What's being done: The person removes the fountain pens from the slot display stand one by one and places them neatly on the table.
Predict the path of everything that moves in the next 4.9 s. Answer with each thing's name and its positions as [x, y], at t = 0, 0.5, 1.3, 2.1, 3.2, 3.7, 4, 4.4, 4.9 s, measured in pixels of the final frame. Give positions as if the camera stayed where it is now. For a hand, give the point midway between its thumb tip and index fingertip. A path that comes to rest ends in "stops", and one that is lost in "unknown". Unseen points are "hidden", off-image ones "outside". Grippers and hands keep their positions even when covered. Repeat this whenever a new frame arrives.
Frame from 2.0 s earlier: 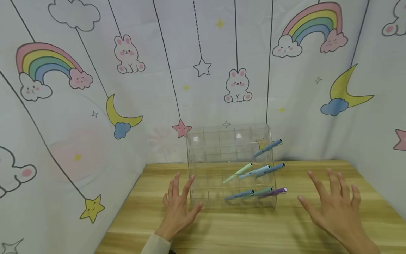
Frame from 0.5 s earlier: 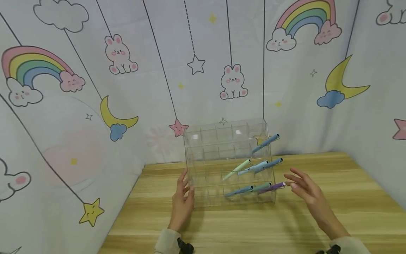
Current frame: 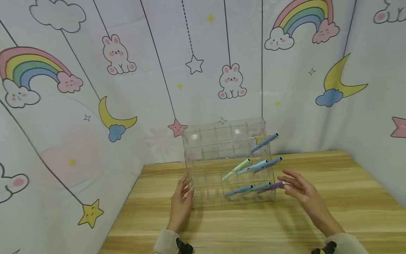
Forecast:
purple fountain pen: [271, 188] [271, 187] [271, 186] [273, 184] [276, 181] [276, 182] [279, 179] [285, 174] [289, 178]
right hand: [278, 176] [274, 178] [275, 178] [279, 175] [280, 175] [281, 174] [282, 171] [290, 166] [294, 164]

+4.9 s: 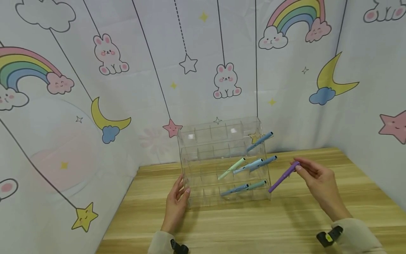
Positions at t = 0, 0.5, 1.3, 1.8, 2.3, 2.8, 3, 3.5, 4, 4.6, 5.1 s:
purple fountain pen: [284, 176] [285, 180] [285, 180] [284, 181] [286, 184] [283, 191] [283, 192] [280, 195] [278, 195] [278, 200] [280, 205]
right hand: [288, 162] [287, 162] [285, 162] [281, 162] [279, 165] [275, 170] [275, 171] [273, 174] [270, 177] [269, 181] [269, 182]

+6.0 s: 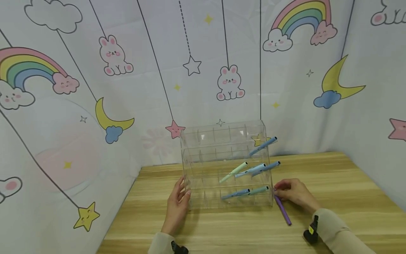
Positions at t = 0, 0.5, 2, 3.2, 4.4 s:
blue fountain pen: [266, 168] [266, 168] [266, 168] [268, 166] [277, 160]
right hand: [270, 189] [272, 183] [271, 166] [270, 162] [281, 153]

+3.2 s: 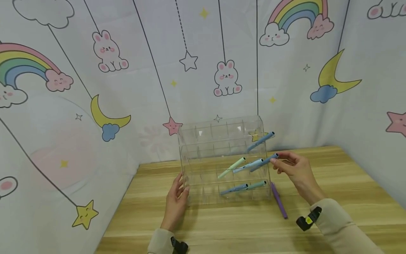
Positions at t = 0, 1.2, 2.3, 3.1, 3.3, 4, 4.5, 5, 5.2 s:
blue fountain pen: [265, 162] [275, 155] [281, 154] [286, 158] [289, 163] [291, 167] [290, 170] [290, 174] [289, 177]
right hand: [267, 157] [278, 149] [286, 146] [289, 147] [289, 148] [289, 150] [286, 152] [283, 156] [282, 158]

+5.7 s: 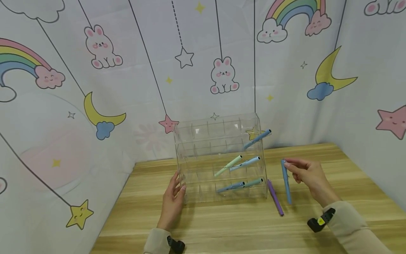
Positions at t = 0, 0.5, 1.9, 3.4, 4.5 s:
blue fountain pen: [286, 181] [286, 184] [284, 190] [283, 193] [283, 195]
right hand: [277, 161] [277, 164] [276, 169] [276, 173] [273, 176]

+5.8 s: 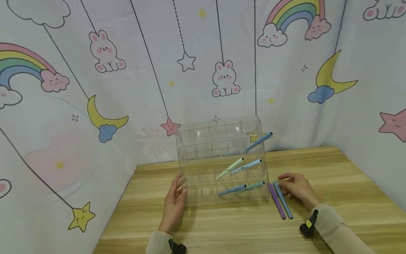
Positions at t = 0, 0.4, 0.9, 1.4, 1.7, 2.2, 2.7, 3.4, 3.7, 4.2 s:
right hand: [273, 180] [274, 179] [277, 173] [277, 167] [276, 165] [274, 158] [273, 151] [269, 147] [267, 145] [265, 142]

